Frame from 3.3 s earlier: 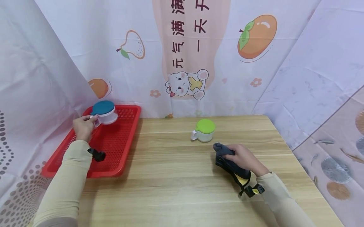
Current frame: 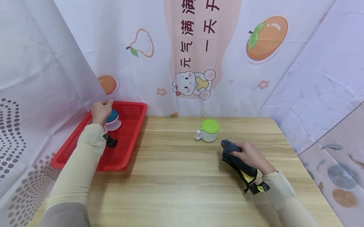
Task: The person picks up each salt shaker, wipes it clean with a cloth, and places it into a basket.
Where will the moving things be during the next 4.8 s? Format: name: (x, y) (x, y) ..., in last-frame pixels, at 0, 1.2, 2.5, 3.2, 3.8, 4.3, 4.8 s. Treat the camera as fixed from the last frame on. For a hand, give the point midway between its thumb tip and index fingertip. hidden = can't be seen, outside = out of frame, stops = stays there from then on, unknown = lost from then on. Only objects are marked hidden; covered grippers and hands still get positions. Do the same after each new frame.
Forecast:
left hand: (106, 101) (131, 99) (159, 109) (174, 117) (185, 125) (195, 130) (200, 131)

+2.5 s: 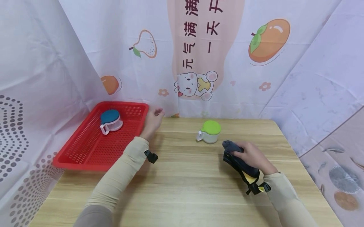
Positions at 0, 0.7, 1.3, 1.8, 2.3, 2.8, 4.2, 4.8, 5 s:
left hand: (161, 110) (176, 118) (187, 126) (196, 131) (201, 132) (203, 132) (200, 133) (195, 135) (195, 137)

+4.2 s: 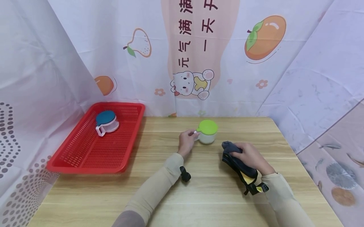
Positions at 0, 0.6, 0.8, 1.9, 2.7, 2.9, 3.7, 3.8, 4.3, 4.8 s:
salt shaker with green lid: (208, 132) (204, 135) (202, 136) (193, 143) stops
gray and yellow cloth: (239, 163) (236, 162) (235, 162) (231, 163) (230, 163) (229, 163) (229, 163) (229, 163) (227, 161) (222, 161)
left hand: (197, 132) (193, 135) (192, 137) (181, 144) (179, 144) (179, 145) (181, 147) (181, 148) (183, 150) (185, 151)
right hand: (230, 154) (229, 153) (228, 153) (224, 153) (223, 154) (222, 154) (222, 153) (222, 153) (220, 150) (216, 150)

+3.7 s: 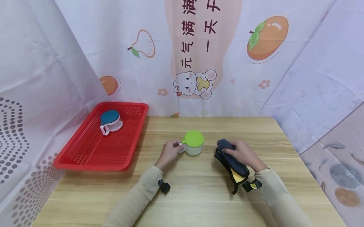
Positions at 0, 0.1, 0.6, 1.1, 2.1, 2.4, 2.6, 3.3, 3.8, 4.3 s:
gray and yellow cloth: (231, 162) (231, 162) (229, 160) (224, 160) (210, 162) (207, 162) (206, 163) (203, 169) (208, 168) (204, 167)
left hand: (183, 147) (183, 147) (186, 149) (187, 150) (190, 153) (190, 153) (190, 153) stops
right hand: (224, 152) (224, 152) (222, 149) (219, 149) (208, 151) (205, 151) (203, 152) (200, 158) (204, 158) (201, 157)

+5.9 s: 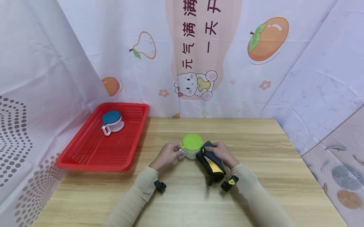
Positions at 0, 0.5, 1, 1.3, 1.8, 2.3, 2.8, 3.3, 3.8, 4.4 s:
salt shaker with green lid: (192, 146) (192, 147) (192, 146) (192, 147) (192, 149) (192, 151) (191, 154) stops

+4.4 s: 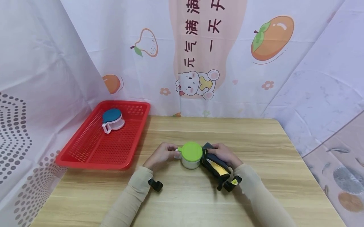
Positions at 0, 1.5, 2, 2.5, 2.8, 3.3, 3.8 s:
gray and yellow cloth: (216, 164) (215, 165) (217, 162) (217, 159) (216, 157) (213, 151) (204, 145)
right hand: (206, 153) (207, 155) (205, 153) (201, 150) (201, 150) (199, 147) (192, 143)

